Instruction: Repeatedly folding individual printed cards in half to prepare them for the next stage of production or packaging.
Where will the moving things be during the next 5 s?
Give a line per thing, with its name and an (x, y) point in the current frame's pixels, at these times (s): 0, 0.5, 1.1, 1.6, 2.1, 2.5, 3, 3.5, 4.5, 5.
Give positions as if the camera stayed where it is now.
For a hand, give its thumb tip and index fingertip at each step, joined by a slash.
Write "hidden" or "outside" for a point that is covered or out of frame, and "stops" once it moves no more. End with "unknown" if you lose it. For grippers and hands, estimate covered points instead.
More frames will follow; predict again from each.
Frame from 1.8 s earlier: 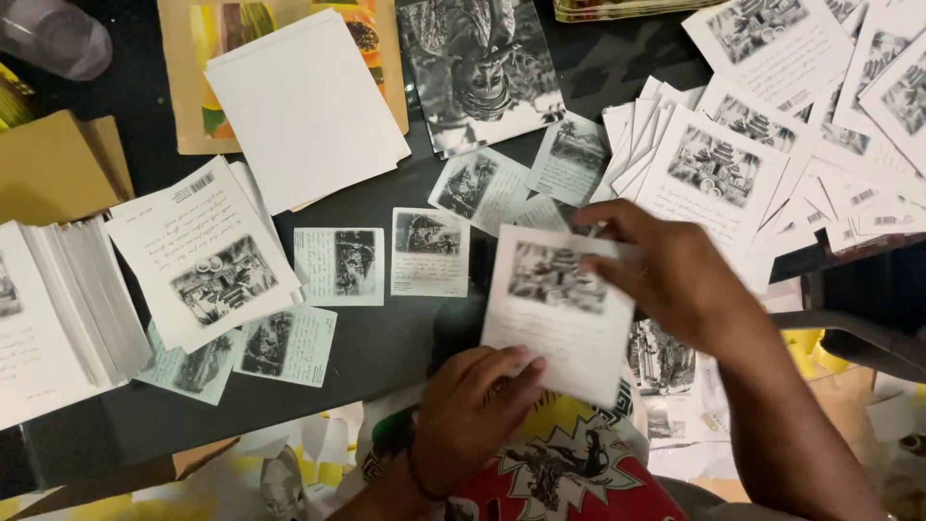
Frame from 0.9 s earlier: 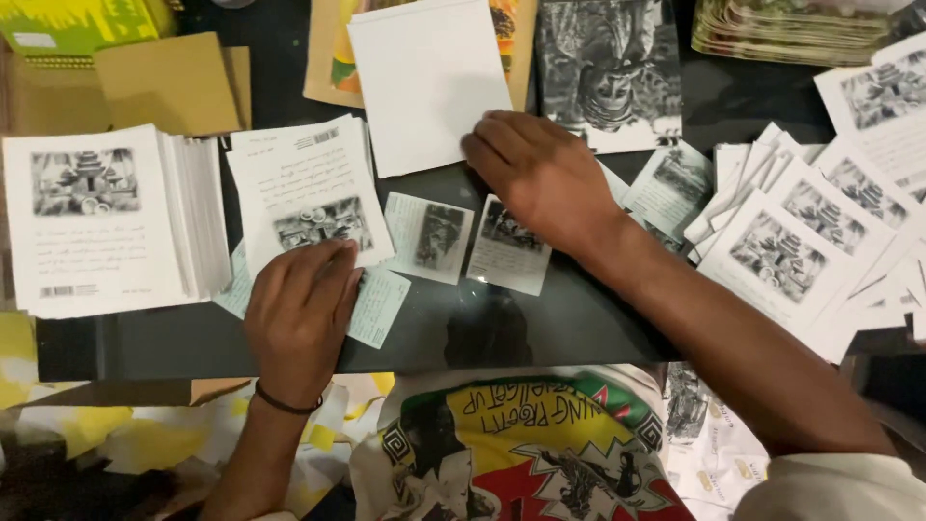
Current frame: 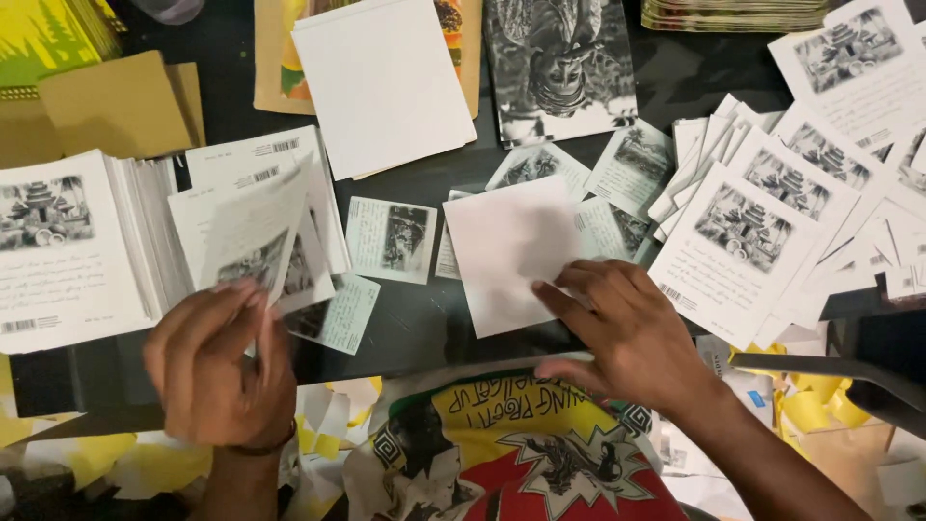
blank white sheet: (518, 255) (531, 238) stops
printed temple sheet with barcode: (258, 240) (516, 293) (523, 263) (509, 262) (499, 260) (491, 256) (473, 259) (517, 340) (594, 436) (559, 386)
white backing paper: hidden hidden hidden hidden hidden hidden (542, 296) (557, 299) (597, 394) (466, 320)
left hand: (273, 294)/(266, 297) (582, 399)/(561, 337) (574, 341)/(574, 303) (564, 337)/(562, 318) (551, 326)/(556, 311) (545, 317)/(544, 310) (510, 313)/(514, 309) (442, 298)/(468, 271) (534, 363)/(519, 344) (456, 311)/(453, 255)
right hand: (532, 360)/(538, 284) (572, 283)/(565, 276) (587, 328)/(569, 309) (566, 326)/(566, 317) (553, 313)/(562, 311) (555, 323)/(554, 310) (584, 316)/(566, 313) (576, 324)/(580, 314) (701, 386)/(686, 379) (607, 320)/(616, 321)

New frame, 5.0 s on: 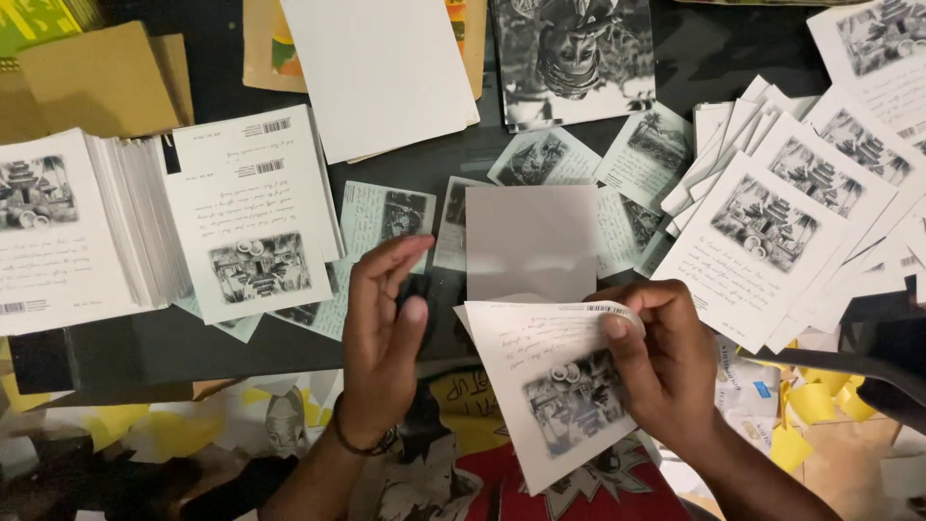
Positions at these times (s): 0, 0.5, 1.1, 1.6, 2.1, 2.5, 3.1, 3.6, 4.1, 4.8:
blank white sheet: (531, 243) (531, 243) (527, 196) (545, 169) (513, 190) (514, 192) (502, 168) (492, 150) (498, 140) hidden
printed temple sheet with barcode: (557, 388) (546, 360) (541, 309) (545, 293) (540, 303) (535, 312) (532, 283) (530, 271) (534, 265) (535, 263)
left hand: (449, 308)/(447, 247) (485, 332)/(437, 253) (486, 293)/(467, 262) (483, 276)/(481, 245) (480, 288)/(477, 263) (474, 288)/(472, 259) (465, 270)/(459, 240) (464, 261)/(455, 232) (467, 251)/(459, 225) (465, 245)/(459, 221)
right hand: (611, 320)/(621, 320) (615, 298)/(620, 297) (596, 259)/(614, 239) (597, 241)/(623, 218) (593, 262)/(614, 262) (596, 274)/(611, 268) (579, 237)/(572, 222) (574, 225)/(567, 207) (577, 218)/(571, 207) (579, 214)/(573, 206)

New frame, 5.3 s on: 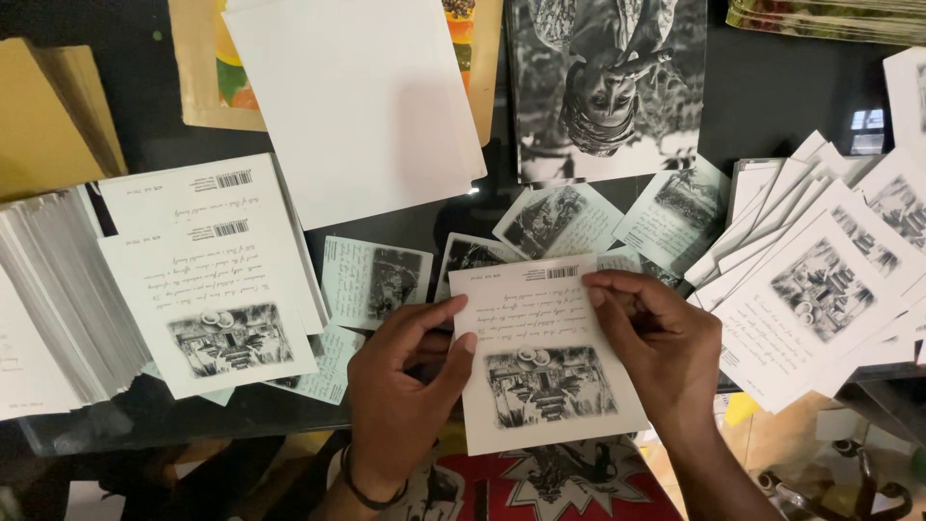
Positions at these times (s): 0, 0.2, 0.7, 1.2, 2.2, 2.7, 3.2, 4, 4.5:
printed temple sheet with barcode: (547, 355) (547, 354) (548, 352) (544, 332) (519, 270) (523, 325) (525, 373) stops
white backing paper: hidden hidden hidden (541, 380) (515, 338) (516, 342) (666, 236) outside hidden
left hand: (469, 340)/(461, 300) (469, 340)/(462, 298) (470, 337)/(458, 281) (471, 326)/(502, 304) (506, 416)/(510, 403) (479, 445)/(493, 428) (483, 454)/(514, 425) (496, 451)/(522, 419) (501, 451)/(521, 419)
right hand: (595, 297)/(590, 280) (596, 297)/(590, 279) (597, 302)/(597, 252) (587, 338)/(593, 292) (568, 384)/(610, 338) (579, 336)/(587, 323) (809, 198)/(805, 217) (517, 339)/(545, 367) (444, 327)/(490, 351)

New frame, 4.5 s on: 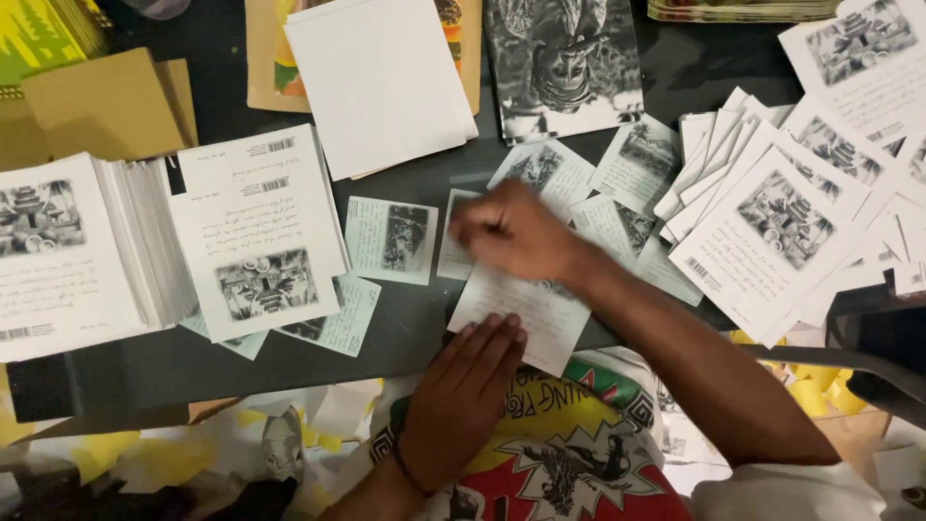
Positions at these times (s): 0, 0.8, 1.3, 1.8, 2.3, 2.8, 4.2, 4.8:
printed temple sheet with barcode: (521, 297) (530, 292) (537, 287) (536, 296) (454, 259) (461, 322) (497, 253) (503, 251)
black-and-white portrait photo: (564, 61) (564, 61) (564, 61) (565, 74) (586, 102) (524, 238) (561, 214) (561, 214)
left hand: (508, 377)/(523, 339) (510, 373)/(523, 339) (524, 400)/(528, 397) (539, 373)/(550, 394) (431, 343)/(418, 366) (372, 307)/(382, 270) (569, 300)/(567, 276) (563, 304)/(564, 286)
right hand: (449, 241)/(489, 262) (510, 265)/(529, 300) (548, 141)/(564, 121) (562, 132)/(552, 130) (585, 139)/(589, 169) (528, 330)/(531, 300) (571, 281)/(562, 283) (561, 294)/(562, 290)

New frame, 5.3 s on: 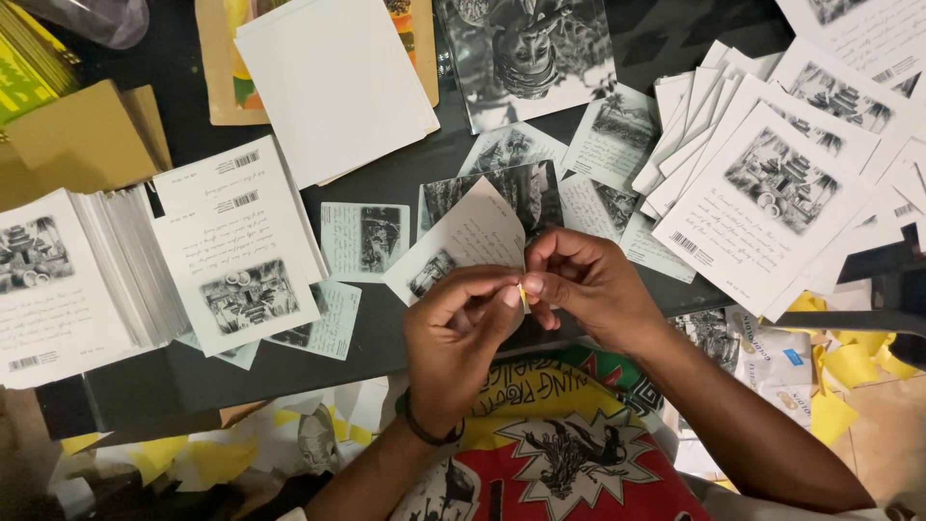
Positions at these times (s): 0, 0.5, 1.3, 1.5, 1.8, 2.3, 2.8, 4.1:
printed temple sheet with barcode: (460, 246) (457, 244) (455, 243) (456, 243) (451, 240) (452, 251) (483, 368) (533, 316)
yellow backing paper: (522, 295) (521, 292) (519, 296) (517, 293) (517, 292) (518, 290) (529, 328) hidden
left hand: (512, 291)/(515, 275) (507, 288)/(512, 271) (509, 288)/(511, 274) (506, 288)/(510, 273) (508, 289)/(510, 280) (465, 316)/(462, 320) (370, 323)/(387, 285) (438, 299)/(436, 266)
right hand: (523, 280)/(528, 277) (522, 280)/(522, 277) (519, 284)/(525, 279) (521, 283)/(525, 280) (515, 296)/(522, 282) (552, 300)/(532, 307) (548, 351)/(556, 332) (560, 254)/(557, 250)

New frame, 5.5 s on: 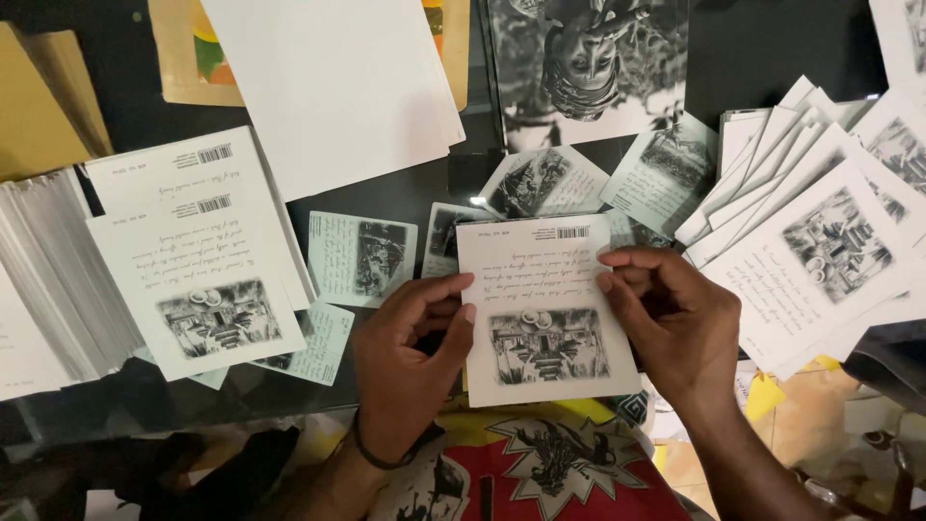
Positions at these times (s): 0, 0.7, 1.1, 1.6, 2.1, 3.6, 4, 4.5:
printed temple sheet with barcode: (546, 311) (546, 307) (546, 307) (549, 309) (485, 294) (526, 324) (531, 336) (575, 358)
left hand: (469, 309)/(468, 279) (468, 305)/(466, 274) (466, 303)/(465, 265) (474, 294)/(461, 230) (494, 334)/(437, 267) (506, 412)/(515, 368) (507, 394)/(516, 365) (546, 423)/(546, 412)
right hand: (606, 280)/(607, 259) (604, 277)/(606, 259) (601, 274)/(602, 248) (601, 281)/(631, 196) (650, 313)/(653, 307) (557, 296)/(557, 324) (467, 279)/(479, 303) (644, 338)/(646, 288)

